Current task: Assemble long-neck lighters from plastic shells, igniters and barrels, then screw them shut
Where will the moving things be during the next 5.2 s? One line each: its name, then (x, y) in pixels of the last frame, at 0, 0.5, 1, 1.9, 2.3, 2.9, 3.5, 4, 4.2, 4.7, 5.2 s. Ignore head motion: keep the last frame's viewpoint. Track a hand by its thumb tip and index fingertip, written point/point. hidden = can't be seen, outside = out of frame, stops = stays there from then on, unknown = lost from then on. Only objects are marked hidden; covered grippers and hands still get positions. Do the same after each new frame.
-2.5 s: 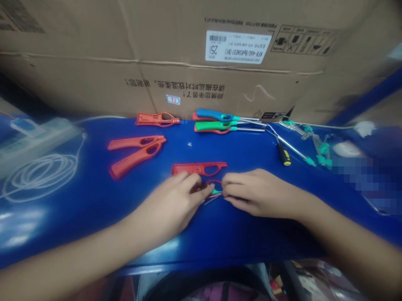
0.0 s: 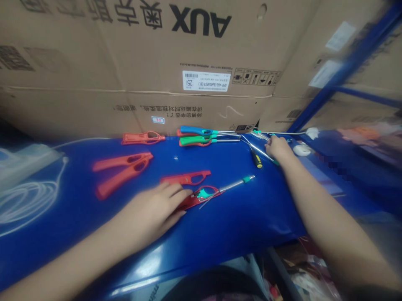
red lighter body with green trigger and metal barrel: (202, 196) (202, 196) (203, 195) (197, 198) (200, 194) (200, 199) (202, 203) (201, 207) stops
small clear gas tank with valve: hidden hidden (248, 136) (187, 180) (188, 189) (187, 198) (187, 210) (191, 202) stops
left hand: (181, 209)/(192, 196) (183, 200)/(183, 188) (190, 200)/(187, 179) (192, 187)/(193, 187) (193, 188)/(198, 183) (193, 189)/(199, 194) (196, 200)/(204, 209) (198, 195)/(198, 204) stops
right hand: (265, 146)/(268, 144) (267, 150)/(270, 146) (246, 143)/(246, 144) (210, 203)/(210, 205) (210, 200)/(210, 201) (208, 202)/(211, 202) (207, 202)/(210, 202) (203, 201)/(206, 201) stops

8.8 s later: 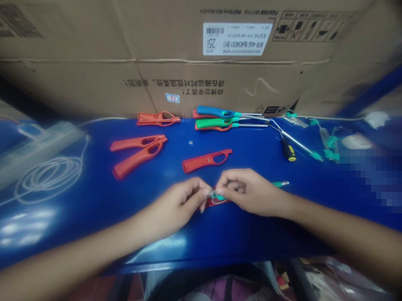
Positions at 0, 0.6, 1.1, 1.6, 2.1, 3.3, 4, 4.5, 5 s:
red lighter body with green trigger and metal barrel: (216, 199) (217, 199) (217, 198) (218, 198) (218, 197) (216, 195) (216, 196) (214, 187) (214, 187)
small clear gas tank with valve: (209, 194) (211, 189) (211, 188) (211, 189) (211, 186) (207, 190) (203, 197) (203, 190) (204, 191)
left hand: (212, 191)/(211, 202) (216, 191)/(212, 203) (215, 192)/(211, 202) (216, 192)/(210, 204) (215, 190)/(209, 200) (209, 194)/(206, 195) (207, 202)/(207, 201) (199, 193)/(204, 193) (198, 192)/(202, 193)
right hand: (216, 191)/(220, 196) (217, 184)/(221, 187) (217, 184)/(221, 188) (218, 185)/(221, 189) (216, 183)/(216, 187) (225, 177)/(218, 177) (225, 202)/(216, 191) (225, 201)/(209, 188) (227, 202)/(209, 187)

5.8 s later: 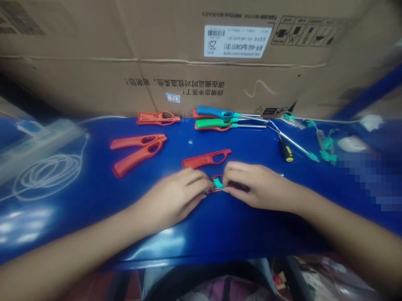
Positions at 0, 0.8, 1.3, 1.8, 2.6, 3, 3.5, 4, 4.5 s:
red plastic cover shell: (207, 159) (207, 159) (207, 159) (207, 159) (215, 164) (215, 165) (212, 176) (210, 180) (210, 181)
left hand: (205, 194)/(213, 191) (205, 195)/(213, 190) (208, 196)/(215, 191) (205, 196)/(212, 189) (205, 192)/(219, 188) (198, 179)/(211, 163) (200, 187)/(205, 171) (197, 192)/(199, 181) (197, 191)/(199, 179)
right hand: (227, 190)/(228, 190) (225, 187)/(225, 186) (223, 187)/(226, 188) (235, 183)/(236, 186) (234, 168)/(233, 169) (231, 163)/(232, 163) (224, 179)/(219, 166) (220, 188)/(214, 175) (222, 188)/(215, 175)

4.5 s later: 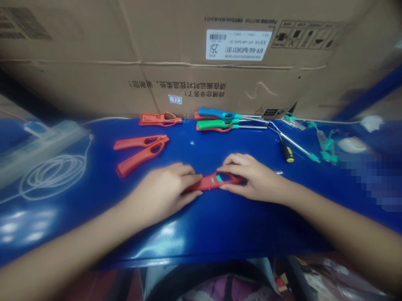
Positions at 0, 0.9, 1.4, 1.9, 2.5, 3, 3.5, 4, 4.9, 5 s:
red lighter body with green trigger and metal barrel: (214, 186) (213, 179) stops
red plastic cover shell: (212, 181) (213, 175) (213, 175) (212, 175) (218, 160) (225, 156) stops
left hand: (199, 191)/(201, 180) (199, 183)/(203, 172) (199, 183)/(205, 172) (200, 188)/(205, 172) (202, 186)/(206, 159) (204, 188)/(216, 182) (203, 186)/(207, 178) (204, 187)/(208, 183) stops
right hand: (223, 188)/(216, 175) (229, 179)/(221, 172) (230, 181)/(227, 177) (231, 177)/(234, 175) (236, 164)/(240, 161) (232, 171)/(227, 165) (226, 195)/(211, 182) (229, 199)/(212, 187) (225, 180)/(225, 180) (225, 181)/(225, 181)

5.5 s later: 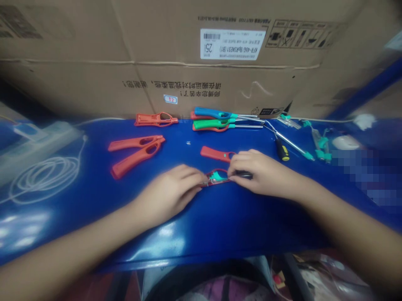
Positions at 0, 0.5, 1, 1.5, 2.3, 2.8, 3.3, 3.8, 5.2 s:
red plastic cover shell: (222, 156) (222, 156) (222, 156) (222, 156) (219, 155) (212, 164) (209, 176) stops
left hand: (200, 188)/(211, 183) (198, 187)/(215, 183) (199, 186)/(215, 184) (199, 185)/(213, 184) (196, 175)/(204, 158) (195, 171)/(201, 157) (198, 183)/(206, 172) stops
right hand: (232, 177)/(232, 180) (243, 176)/(241, 178) (242, 176)/(247, 184) (245, 181)/(245, 186) (237, 158)/(239, 161) (232, 165)/(230, 167) (224, 184)/(215, 167) (223, 184)/(216, 172) (223, 185)/(216, 173)

